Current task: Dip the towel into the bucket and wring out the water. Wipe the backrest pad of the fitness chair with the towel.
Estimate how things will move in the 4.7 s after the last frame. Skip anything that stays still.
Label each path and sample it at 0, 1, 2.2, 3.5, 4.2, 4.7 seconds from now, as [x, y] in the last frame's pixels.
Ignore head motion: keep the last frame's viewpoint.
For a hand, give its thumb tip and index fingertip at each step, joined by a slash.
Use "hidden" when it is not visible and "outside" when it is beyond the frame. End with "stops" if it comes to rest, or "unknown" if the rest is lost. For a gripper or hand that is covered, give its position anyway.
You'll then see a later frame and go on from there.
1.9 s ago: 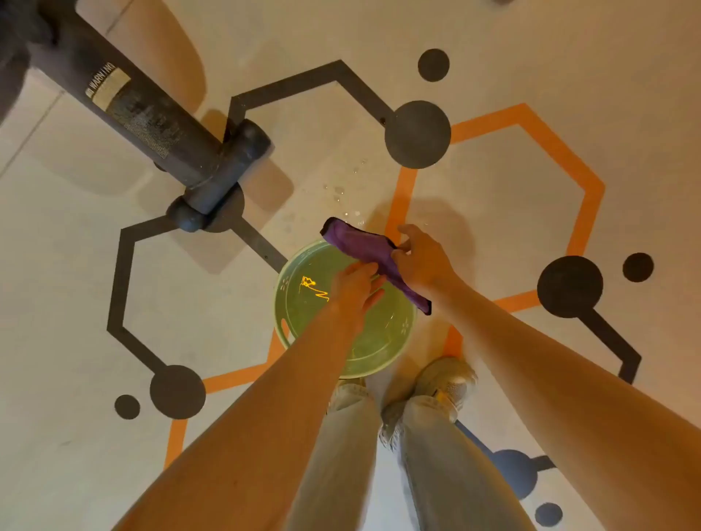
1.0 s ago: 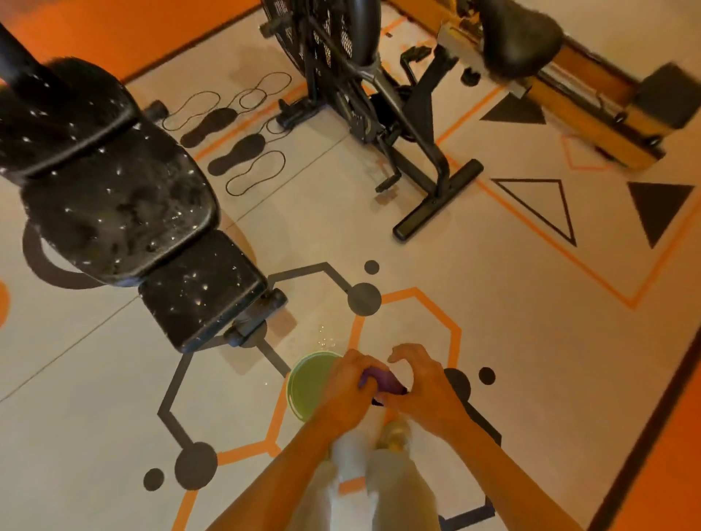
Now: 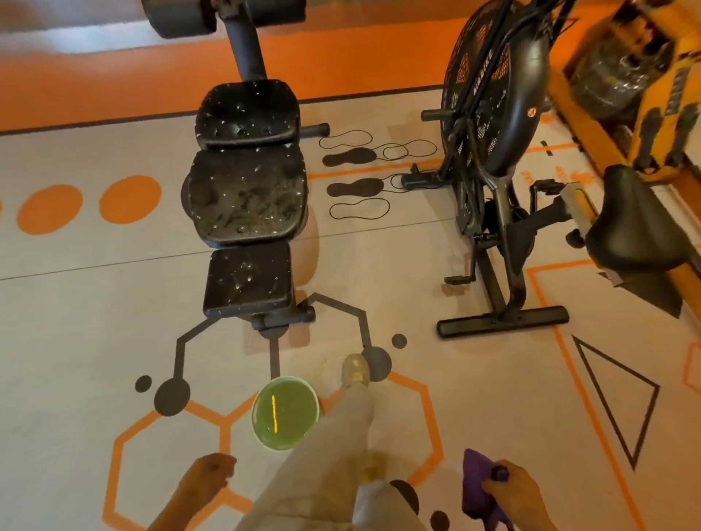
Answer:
purple towel: [481, 487] [425, 181] [287, 85] [275, 83] [272, 86] [269, 91]
left hand: [226, 473]/[234, 475] [305, 244]/[313, 234] [262, 99]/[266, 97] [261, 97]/[253, 94] stops
right hand: [487, 494]/[490, 481] [427, 178]/[428, 176] [287, 77]/[286, 78] [277, 88]/[273, 81] [276, 94]/[271, 85] [273, 101]/[265, 90]

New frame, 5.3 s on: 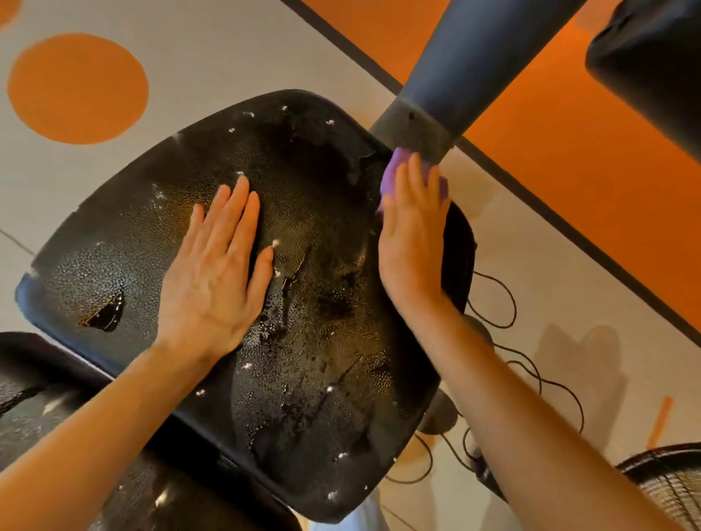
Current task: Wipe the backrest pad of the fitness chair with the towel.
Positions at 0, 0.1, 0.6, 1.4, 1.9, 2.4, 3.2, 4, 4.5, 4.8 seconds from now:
purple towel: [407, 177] [382, 240] [363, 183] [343, 138] [277, 90] [286, 106] [297, 158] [269, 159] [280, 215] [240, 185]
left hand: [269, 246]/[250, 192] [268, 247]/[248, 192] [269, 245]/[251, 191] [267, 248]/[250, 193] [270, 248]/[251, 195] [268, 249]/[250, 197] [195, 290]/[154, 241] [197, 287]/[153, 239] stops
right hand: [391, 203]/[405, 162] [369, 273]/[378, 226] [365, 208]/[367, 166] [343, 157]/[344, 112] [278, 110]/[271, 74] [299, 128]/[287, 89] [308, 192]/[291, 152] [281, 190]/[261, 149] [292, 247]/[269, 205] [262, 219]/[234, 178]

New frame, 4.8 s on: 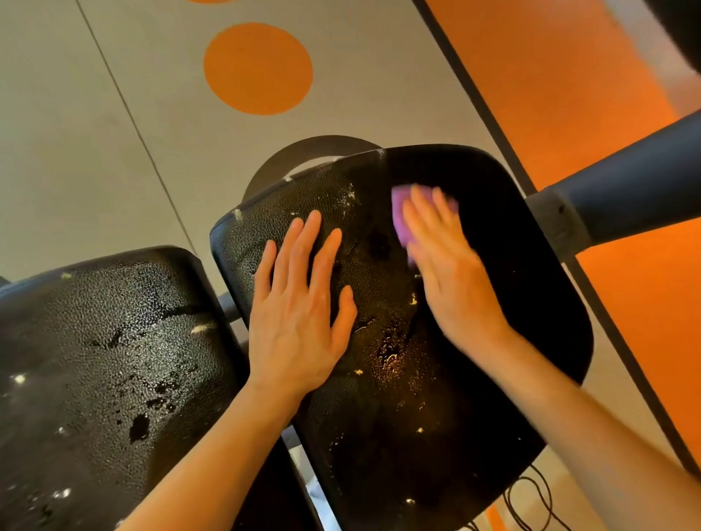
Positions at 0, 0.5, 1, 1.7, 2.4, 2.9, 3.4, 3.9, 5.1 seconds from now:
purple towel: [415, 212] [412, 261] [374, 179] [361, 238] [343, 286] [314, 236] [277, 202] [238, 205] [287, 376]
left hand: [347, 282]/[331, 225] [345, 280]/[327, 225] [345, 282]/[329, 228] [215, 328]/[198, 268] [215, 331]/[197, 276] [213, 329]/[199, 275] [202, 334]/[172, 270] [199, 341]/[160, 277] [198, 341]/[158, 277]
right hand: [418, 248]/[412, 205] [409, 297]/[406, 247] [375, 204]/[374, 161] [359, 262]/[355, 218] [337, 319]/[334, 269] [314, 265]/[308, 217] [270, 234]/[270, 184] [264, 236]/[236, 191] [301, 413]/[271, 369]

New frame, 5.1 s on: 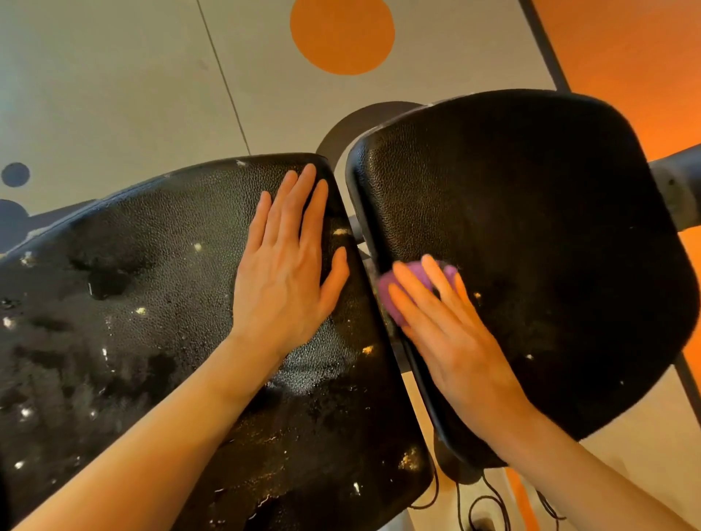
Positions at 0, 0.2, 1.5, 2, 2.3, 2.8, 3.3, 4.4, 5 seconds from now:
purple towel: [411, 288] [385, 203] [447, 242] [489, 308] [502, 255] [461, 350] [466, 355] [454, 405] [572, 342]
left hand: [341, 241]/[315, 177] [341, 242]/[315, 177] [389, 367]/[394, 305] [387, 367]/[386, 305] [386, 366]/[384, 306] [391, 370]/[386, 308] [390, 370]/[385, 309] [403, 397]/[422, 338] [413, 412]/[436, 361]
right hand: [418, 324]/[398, 278] [388, 240]/[376, 194] [446, 276]/[444, 227] [486, 340]/[490, 291] [490, 283]/[501, 238] [459, 380]/[458, 334] [481, 386]/[472, 334] [442, 446]/[451, 390] [550, 368]/[578, 325]

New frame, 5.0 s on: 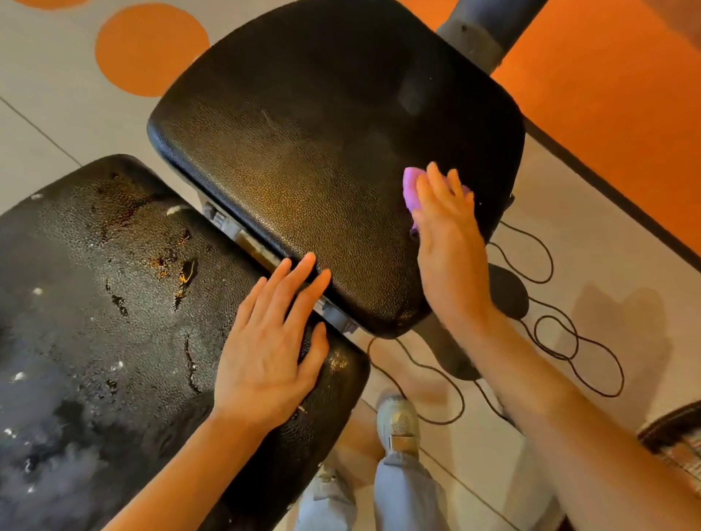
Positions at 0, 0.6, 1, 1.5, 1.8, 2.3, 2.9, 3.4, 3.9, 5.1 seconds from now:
purple towel: [426, 194] [422, 255] [423, 229] [478, 143] [429, 252] [432, 228] [462, 314] [447, 308] [442, 291] [509, 213]
left hand: [322, 323]/[323, 272] [321, 325]/[323, 272] [367, 308]/[364, 254] [392, 292]/[390, 246] [394, 292]/[389, 246] [391, 292]/[387, 245] [385, 316]/[412, 277] [388, 324]/[424, 292] [395, 325]/[433, 288] [471, 198]/[492, 173]
right hand: [423, 226]/[422, 177] [423, 288]/[417, 237] [430, 259]/[423, 214] [476, 175]/[473, 130] [428, 284]/[423, 239] [439, 251]/[434, 214] [457, 329]/[473, 302] [447, 312]/[475, 290] [445, 291]/[473, 269] [508, 214]/[524, 195]

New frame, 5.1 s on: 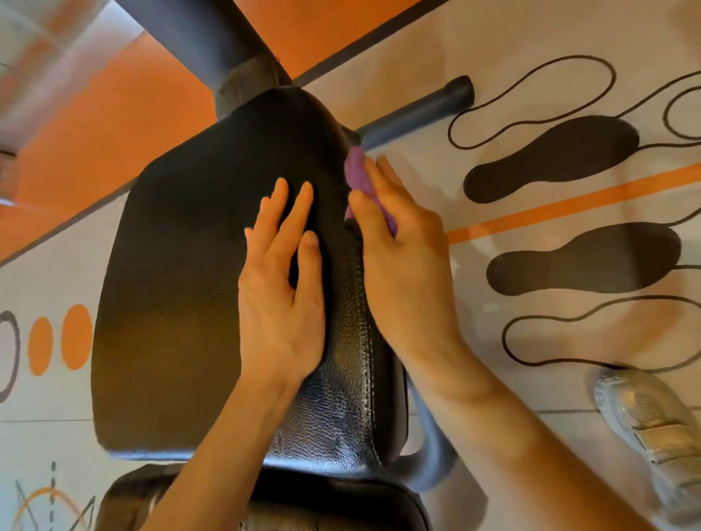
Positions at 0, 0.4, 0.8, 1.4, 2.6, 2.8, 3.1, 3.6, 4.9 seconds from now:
purple towel: [364, 186] [369, 178] [354, 151] [331, 100] [274, 84] [267, 86] [271, 81] [252, 80] [173, 122]
left hand: [306, 232]/[302, 184] [306, 234]/[304, 184] [305, 235]/[302, 184] [311, 231]/[307, 179] [248, 165]/[231, 134] [252, 170]/[235, 138] [253, 171]/[239, 141] [211, 171]/[199, 147] [120, 236]/[101, 225]
right hand: [358, 193]/[356, 151] [371, 181]/[351, 170] [355, 153]/[329, 155] [330, 84]/[313, 116] [270, 73]/[270, 87] [258, 72]/[263, 92] [259, 78]/[262, 83] [241, 75]/[250, 91] [172, 126]/[164, 134]

